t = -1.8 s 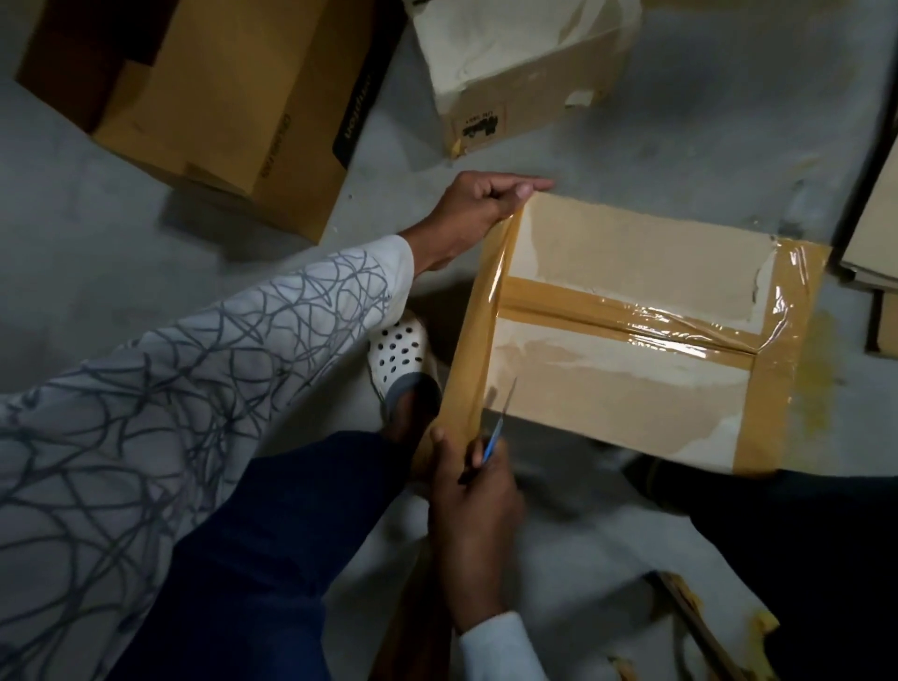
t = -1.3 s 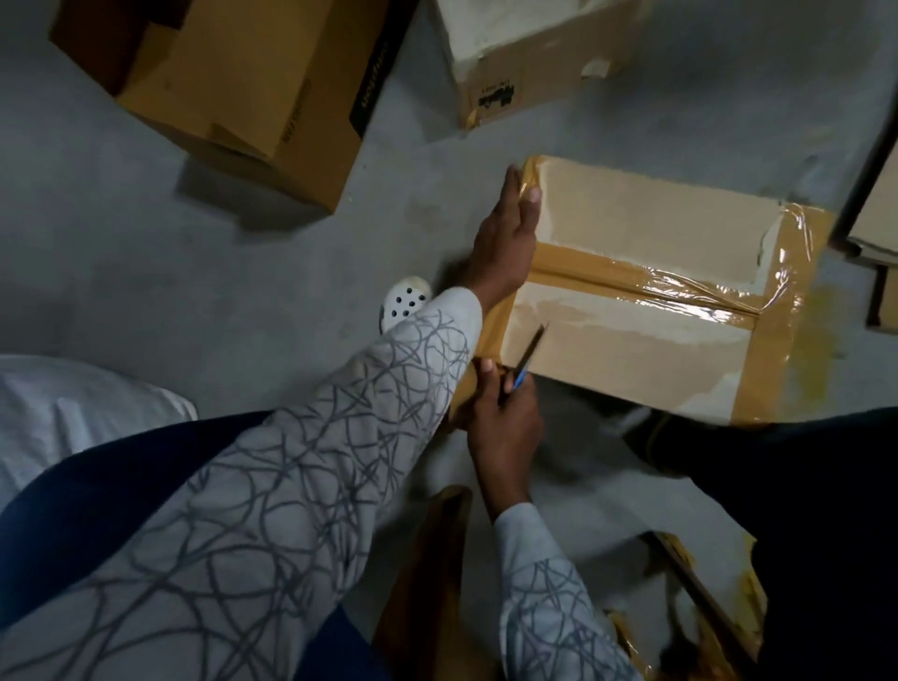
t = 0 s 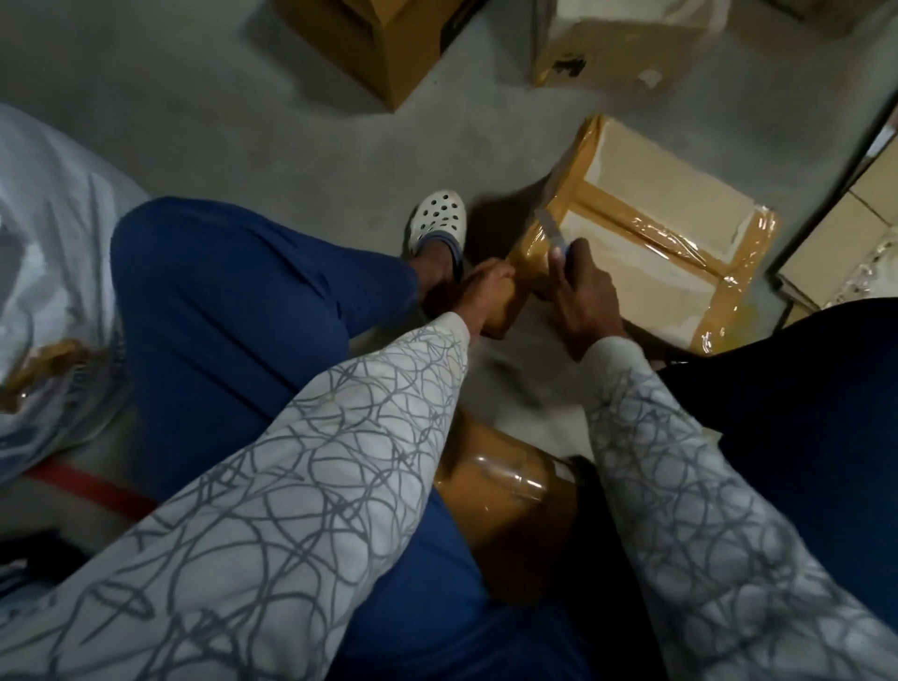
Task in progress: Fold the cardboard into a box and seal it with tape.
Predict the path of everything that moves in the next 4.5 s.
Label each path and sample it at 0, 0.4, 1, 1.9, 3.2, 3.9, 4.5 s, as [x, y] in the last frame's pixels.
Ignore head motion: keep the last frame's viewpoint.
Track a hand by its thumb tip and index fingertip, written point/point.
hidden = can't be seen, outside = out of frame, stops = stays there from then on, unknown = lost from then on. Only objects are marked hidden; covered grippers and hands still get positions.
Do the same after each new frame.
brown tape roll: [498, 302] [493, 311] [493, 315] [496, 321] [611, 385] [627, 421] [631, 421]
blue-handled cutter: [554, 239] [542, 266] [551, 289] [555, 219] [699, 374] [698, 383] [690, 396]
left hand: [510, 274]/[515, 280] [520, 280]/[507, 284] [523, 280]/[487, 293] [502, 297]/[504, 301] [607, 346]/[614, 338] [632, 382]/[662, 377] [642, 385]/[669, 376]
right hand: [554, 247]/[558, 264] [557, 290]/[557, 275] [565, 308]/[574, 290] [528, 271]/[565, 235] [616, 390]/[643, 379] [718, 398]/[700, 383] [671, 387]/[674, 377]

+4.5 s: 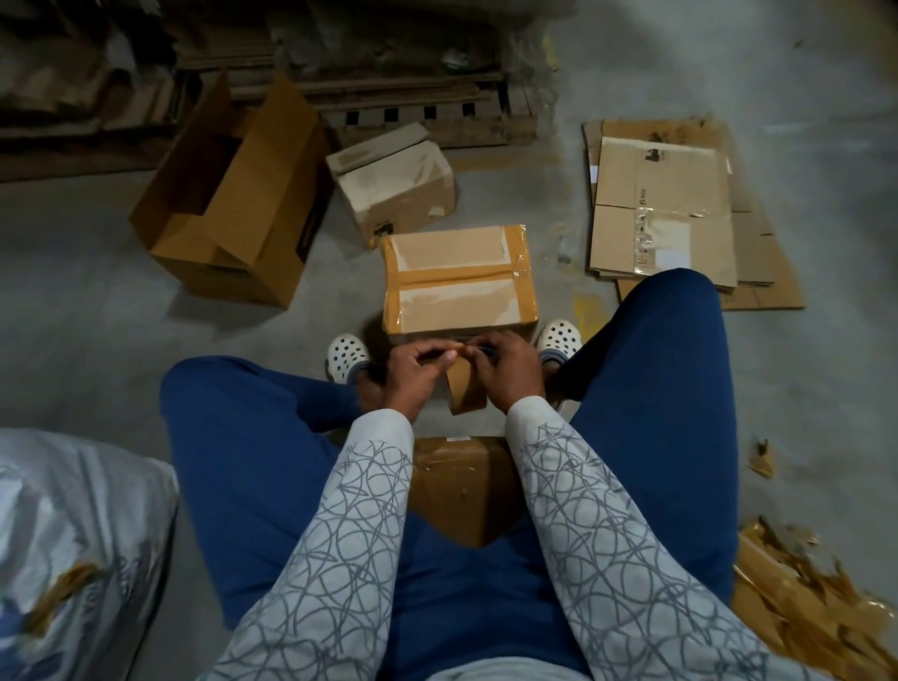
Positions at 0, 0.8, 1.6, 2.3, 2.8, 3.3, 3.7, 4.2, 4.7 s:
cardboard box with brown tape: [457, 284] [457, 284] [457, 284] [457, 284] [457, 284] [457, 284] [454, 277] [451, 278] [448, 225]
brown tape roll: [464, 383] [460, 388] [598, 248] [587, 336] [462, 167] stops
blue-handled cutter: [485, 350] hidden hidden hidden hidden [459, 155] stops
left hand: [453, 358]/[458, 344] [458, 355]/[434, 322] [479, 336]/[479, 337] [593, 291]/[594, 287] [512, 289]/[514, 279] [417, 283]/[391, 268] [425, 276]/[399, 256] [411, 248]/[383, 232] [350, 208]/[365, 215]
right hand: [470, 350]/[472, 345] [473, 352]/[474, 351] [645, 208]/[646, 208] [602, 304]/[600, 308] [569, 258]/[562, 259] [484, 252]/[505, 237] [483, 277]/[508, 256] [472, 247]/[509, 225] [552, 208]/[537, 220]

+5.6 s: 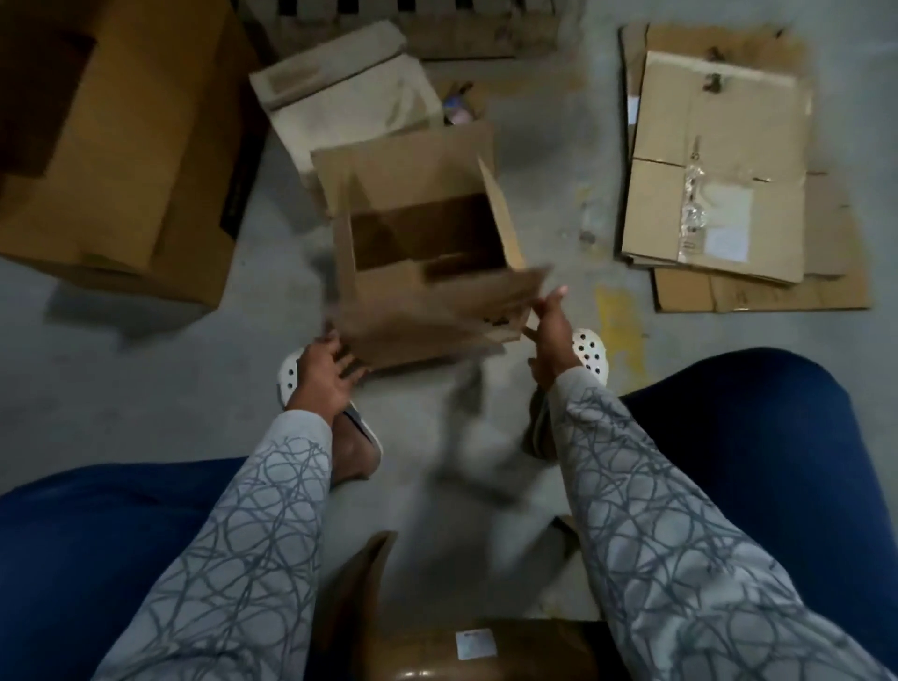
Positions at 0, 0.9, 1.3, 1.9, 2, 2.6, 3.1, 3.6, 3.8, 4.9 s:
cardboard box with brown tape: [425, 253] [428, 258] [433, 286] [433, 283] [434, 284] [434, 284] [437, 290] [380, 208] [351, 200] [297, 187]
left hand: [337, 342]/[350, 328] [423, 323]/[402, 305] [408, 334]/[358, 293] [410, 338]/[377, 273] [407, 337]/[378, 286] [408, 318]/[375, 286] [387, 314]/[367, 292] [342, 219]/[311, 196] [343, 217]/[313, 193] [457, 165]/[439, 153]
right hand: [567, 285]/[527, 294] [442, 293]/[461, 280] [457, 338]/[479, 301] [454, 331]/[488, 285] [445, 325]/[473, 255] [425, 312]/[451, 266] [458, 289]/[519, 271] [405, 234]/[451, 187] [378, 241]/[419, 189] [452, 183]/[461, 176]

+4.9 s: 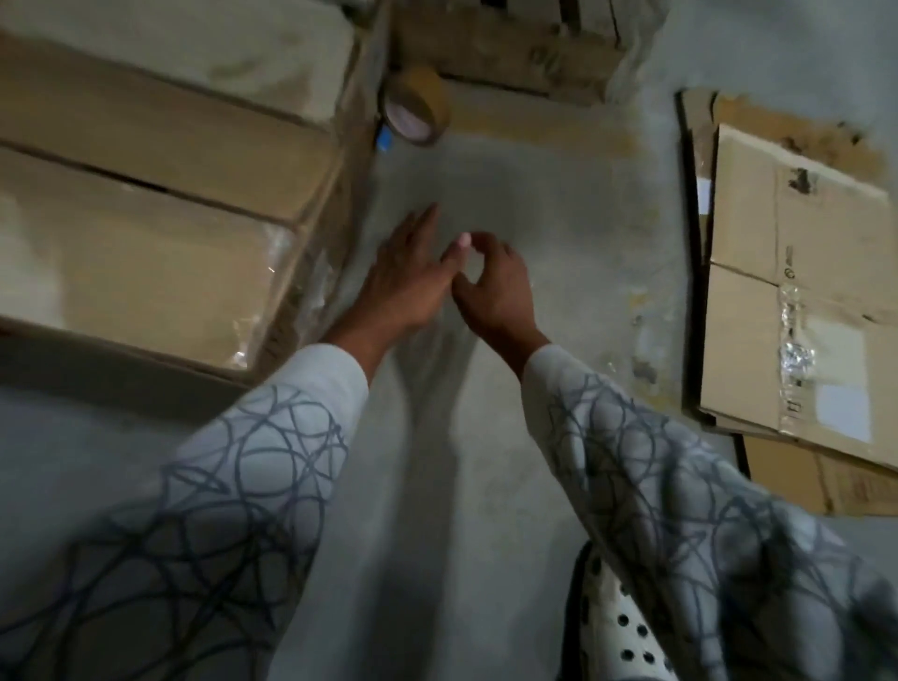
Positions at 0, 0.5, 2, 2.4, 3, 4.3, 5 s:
cardboard box with white label: [803, 292] [803, 292] outside outside outside outside outside
left hand: [465, 235]/[431, 206] [652, 343]/[623, 311] unknown
right hand: [450, 264]/[463, 250] [682, 369]/[740, 371] unknown

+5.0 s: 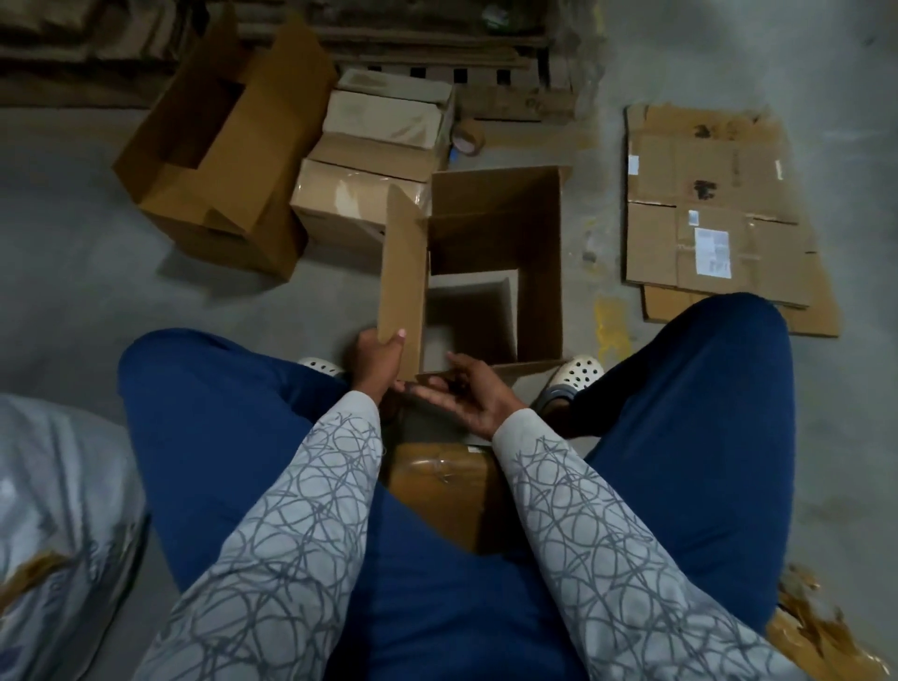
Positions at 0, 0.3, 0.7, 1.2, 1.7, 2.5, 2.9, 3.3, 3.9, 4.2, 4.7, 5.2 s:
cardboard box with white label: [474, 274] [464, 273] [457, 270] [483, 275] [491, 273] [488, 269] [492, 275] [490, 274] [493, 269] [493, 270] [477, 291] [478, 293]
left hand: [400, 330]/[390, 332] [401, 321]/[389, 326] [387, 315]/[380, 315] [417, 322]/[417, 307] [472, 336]/[442, 320] [453, 372]/[454, 320] [421, 317]/[395, 321] [453, 349]/[438, 300] [481, 331]/[483, 278] [489, 250]/[481, 166] [450, 258]/[456, 197] [451, 305]/[445, 271]
right hand: [442, 360]/[430, 371] [463, 344]/[468, 338] [499, 357]/[506, 345] [494, 375]/[531, 325] [490, 370]/[509, 346] [492, 374]/[490, 334] [568, 336]/[583, 330] [516, 372]/[534, 328] [483, 349]/[528, 318] [477, 359]/[511, 326] [517, 331]/[554, 295] [525, 331]/[558, 302]

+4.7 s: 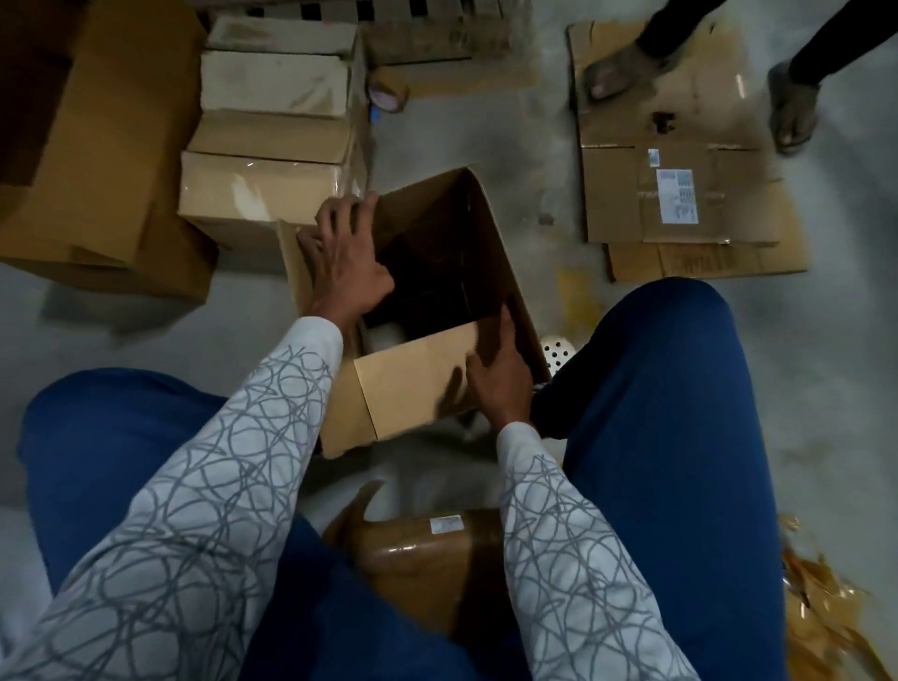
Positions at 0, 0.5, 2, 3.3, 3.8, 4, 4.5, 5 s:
cardboard box with white label: [418, 312] [425, 308] [421, 313] [421, 312] [421, 312] [427, 312] [412, 279] hidden
left hand: [378, 275]/[372, 198] [391, 330]/[378, 287] [443, 414]/[428, 375] [429, 435]/[427, 380] [436, 402]/[417, 354] [415, 318]/[397, 273] [380, 124]/[370, 101] [378, 122]/[371, 87]
right hand: [472, 353]/[509, 303] [481, 351]/[515, 309] [442, 421]/[457, 382] [448, 419]/[447, 402] [449, 393]/[454, 362] [428, 326]/[437, 298] [388, 117]/[396, 102] [372, 91]/[388, 78]

